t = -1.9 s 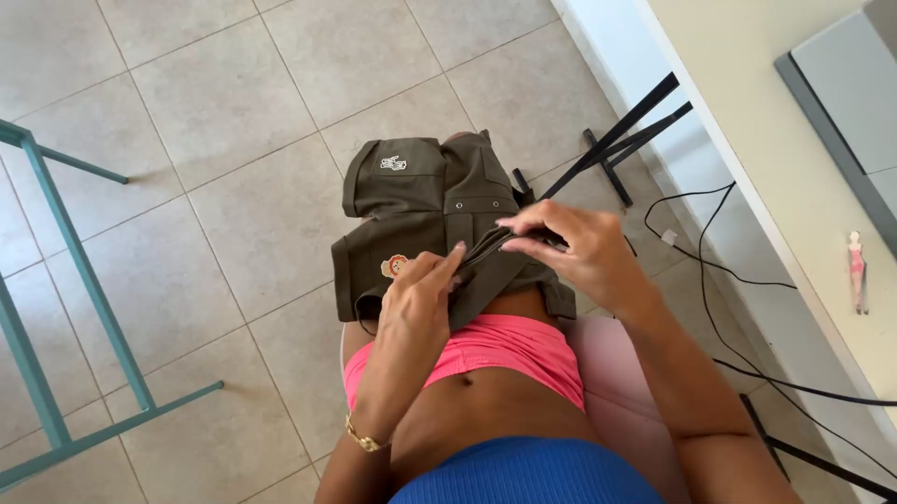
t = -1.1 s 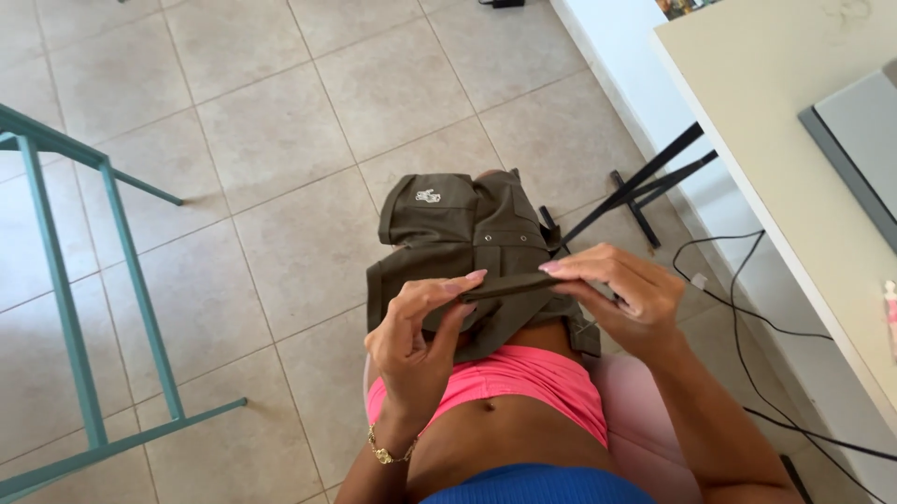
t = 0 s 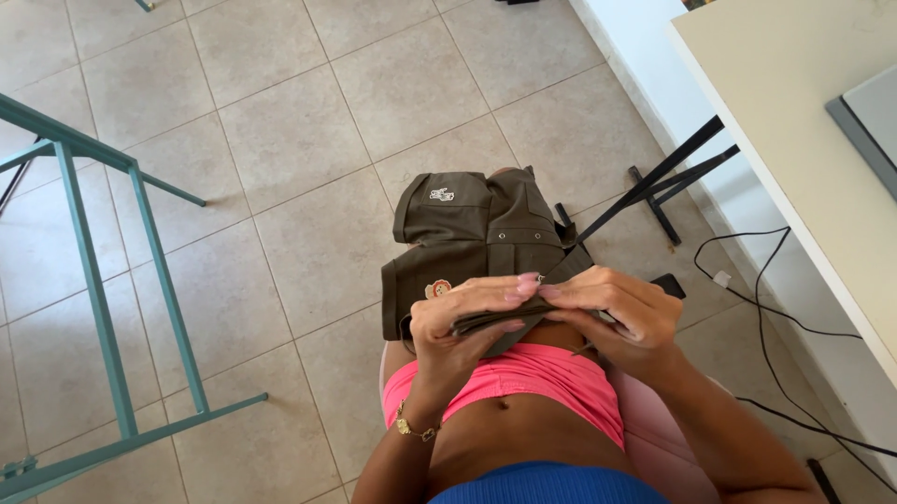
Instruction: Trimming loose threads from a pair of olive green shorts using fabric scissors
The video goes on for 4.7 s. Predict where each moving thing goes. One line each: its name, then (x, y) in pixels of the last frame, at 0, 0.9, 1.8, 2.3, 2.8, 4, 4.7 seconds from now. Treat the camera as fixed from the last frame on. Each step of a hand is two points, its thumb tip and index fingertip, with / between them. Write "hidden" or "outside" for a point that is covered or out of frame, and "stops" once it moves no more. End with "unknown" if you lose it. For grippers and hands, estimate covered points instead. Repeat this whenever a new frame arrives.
folded olive fabric strip: (502, 314) (472, 317) hidden hidden hidden (432, 367) (423, 401)
left hand: (533, 322)/(521, 305) (451, 321)/(464, 303) unknown
right hand: (544, 301)/(546, 297) (546, 324)/(531, 304) unknown

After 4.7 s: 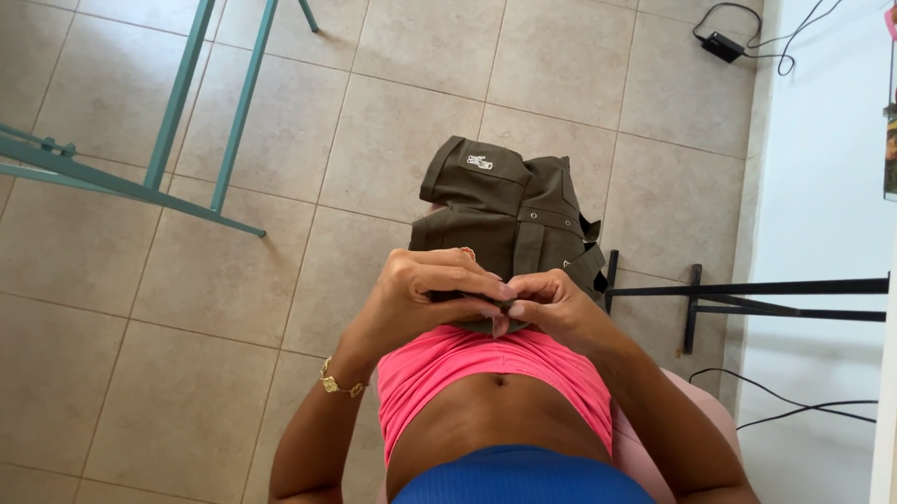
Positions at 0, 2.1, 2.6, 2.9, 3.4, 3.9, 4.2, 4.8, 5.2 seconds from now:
olive green shorts: (505, 224) (505, 224) (505, 224) (505, 224) (505, 224) (505, 224) (505, 224) (591, 236) (560, 259)
gold-handled fabric scissors: hidden outside (587, 140) (598, 254) (656, 282) (703, 352) (644, 290) (630, 368) (585, 358)
folded olive fabric strip: (498, 302) hidden hidden (467, 214) (527, 223) (539, 225) (547, 229) (516, 249) (569, 221)
right hand: (504, 313)/(499, 311) outside (588, 94)/(573, 119) (592, 220)/(585, 219) (629, 303)/(622, 297) (685, 342)/(659, 337) (640, 308)/(663, 265) (628, 365)/(633, 349) (583, 375)/(561, 361)

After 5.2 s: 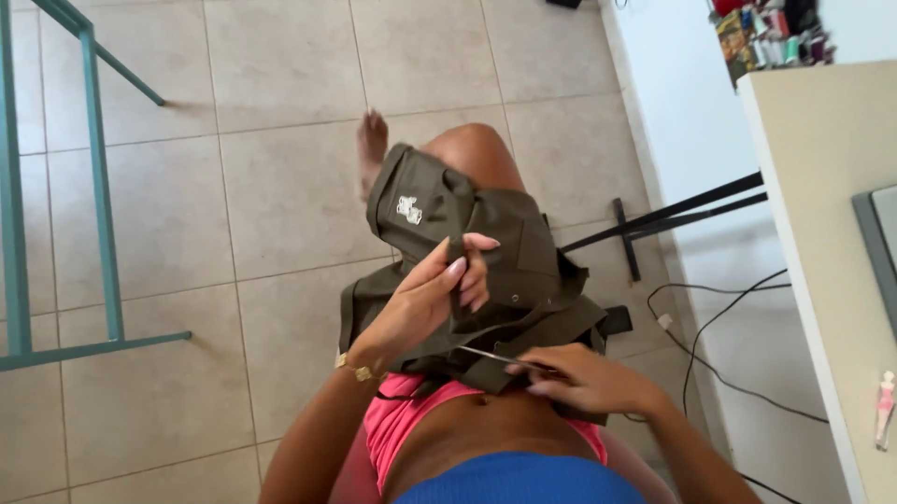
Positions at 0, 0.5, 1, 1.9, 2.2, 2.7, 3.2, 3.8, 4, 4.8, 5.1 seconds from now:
gold-handled fabric scissors: (526, 365) (556, 343) (602, 337) (577, 354) (529, 313) (523, 347) (523, 357) (536, 351) (558, 285) (586, 315) (601, 283)
folded olive fabric strip: (457, 259) (475, 217) (511, 234) (481, 250) (496, 280) (491, 305) (485, 320) (459, 319) (458, 298) (495, 296) (490, 305)
left hand: (462, 261)/(493, 246) (475, 223)/(506, 223) (505, 232)/(532, 261) (480, 249)/(486, 274) (499, 279)/(480, 302) (491, 305)/(487, 331) (487, 320)/(484, 349) (455, 308)/(479, 321) (442, 274)/(467, 281) (521, 338)/(523, 278) (507, 323)/(505, 304)
right hand: (528, 385)/(506, 375) (555, 364)/(525, 336) (557, 361)/(531, 376) (607, 398)/(579, 364) (550, 357)/(519, 334) (528, 381)/(529, 376) (531, 392)/(534, 390) (536, 407)/(536, 372) (526, 339)/(541, 316) (525, 318)/(566, 320) (539, 329)/(576, 303)

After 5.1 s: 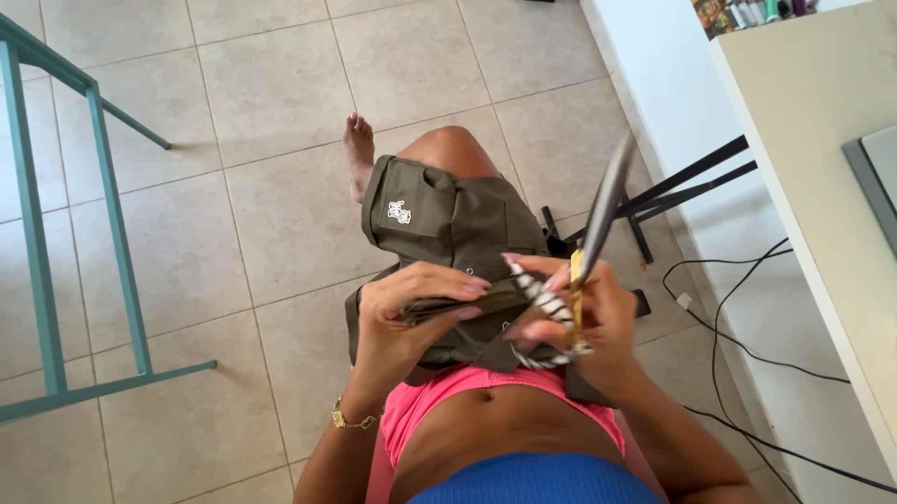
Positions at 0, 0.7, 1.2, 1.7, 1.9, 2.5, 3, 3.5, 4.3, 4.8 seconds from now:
gold-handled fabric scissors: (580, 266) (560, 372) (520, 350) (513, 332) (515, 340) (520, 349) (586, 408) (578, 406) (557, 368) (549, 361)
folded olive fabric strip: (469, 300) (420, 267) (439, 269) (459, 279) (461, 282) (478, 286) (450, 261) (440, 262) (512, 307) (516, 310)
left hand: (485, 314)/(480, 295) (442, 272)/(429, 261) (444, 276)/(442, 276) (457, 286)/(459, 287) (459, 288)/(462, 290) (474, 291)/(480, 291) (446, 273)/(443, 266) (441, 271)/(431, 269) (496, 313)/(493, 325) (498, 313)/(493, 328)
right hand: (525, 318)/(558, 288) (645, 390)/(576, 449) (594, 382)/(522, 415) (582, 361)/(519, 410) (574, 373)/(524, 414) (572, 398)/(535, 424) (682, 430)/(627, 483) (669, 426)/(616, 481) (648, 405)/(569, 447) (618, 398)/(559, 432)

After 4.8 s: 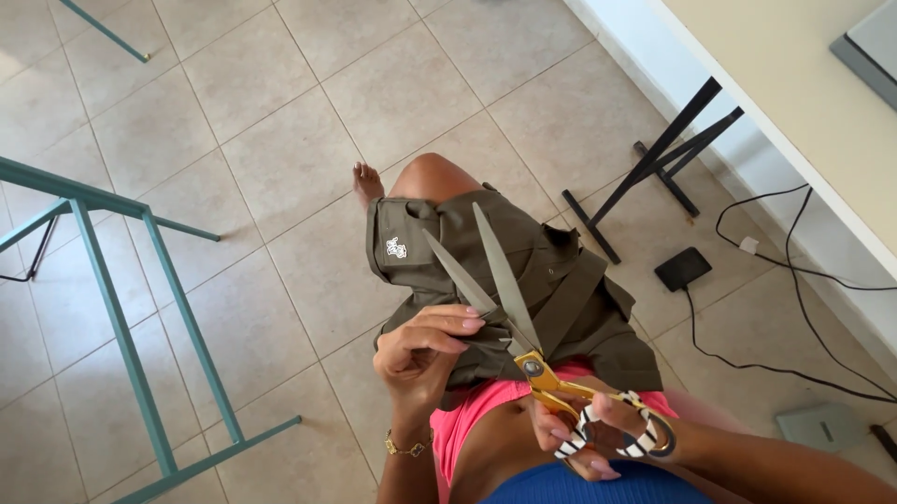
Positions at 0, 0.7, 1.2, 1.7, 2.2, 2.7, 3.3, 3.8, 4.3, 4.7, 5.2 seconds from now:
gold-handled fabric scissors: (533, 367) (597, 279) (577, 241) (514, 264) (505, 271) (561, 404) (546, 395) (551, 397) (529, 363) (536, 366) (540, 363)
folded olive fabric strip: (479, 328) (482, 319) (501, 317) (478, 341) (473, 340) (422, 298) (448, 308) (459, 307) (491, 326) stops
left hand: (463, 334)/(459, 351) (477, 323)/(470, 326) (507, 320)/(502, 307) (512, 355)/(498, 310) (474, 352)/(491, 347) (420, 311)/(422, 294) (440, 321)/(446, 309) (449, 314)/(454, 309) (466, 318)/(475, 321) (469, 318)/(480, 320) (474, 316)/(484, 316)
right hand: (601, 391)/(563, 435) (626, 341)/(571, 322) (531, 302)/(562, 296) (510, 301)/(515, 323) (496, 343)/(496, 355) (607, 463)/(605, 456) (581, 456)/(581, 449) (587, 453)/(583, 450) (576, 426)/(549, 420) (567, 425)/(566, 423) (558, 424)/(572, 428)

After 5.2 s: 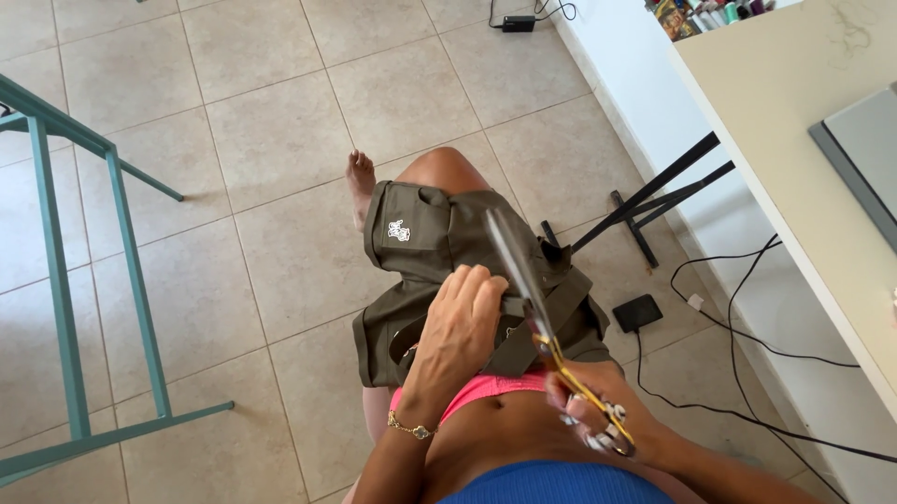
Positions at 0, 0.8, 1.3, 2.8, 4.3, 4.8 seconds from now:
gold-handled fabric scissors: (547, 346) (498, 336) stops
folded olive fabric strip: (512, 307) (477, 293) (492, 295) (487, 295) (435, 267) (444, 271)
left hand: (491, 291)/(500, 294) (485, 303)/(486, 314) (499, 311)/(502, 316) (491, 308)/(496, 313) (442, 260)/(452, 256) (446, 263)/(455, 264)
right hand: (559, 404)/(563, 415) (553, 338)/(534, 327) (551, 251)/(553, 255) (565, 220)/(561, 233) (549, 156)/(556, 125) (466, 295)/(470, 280)

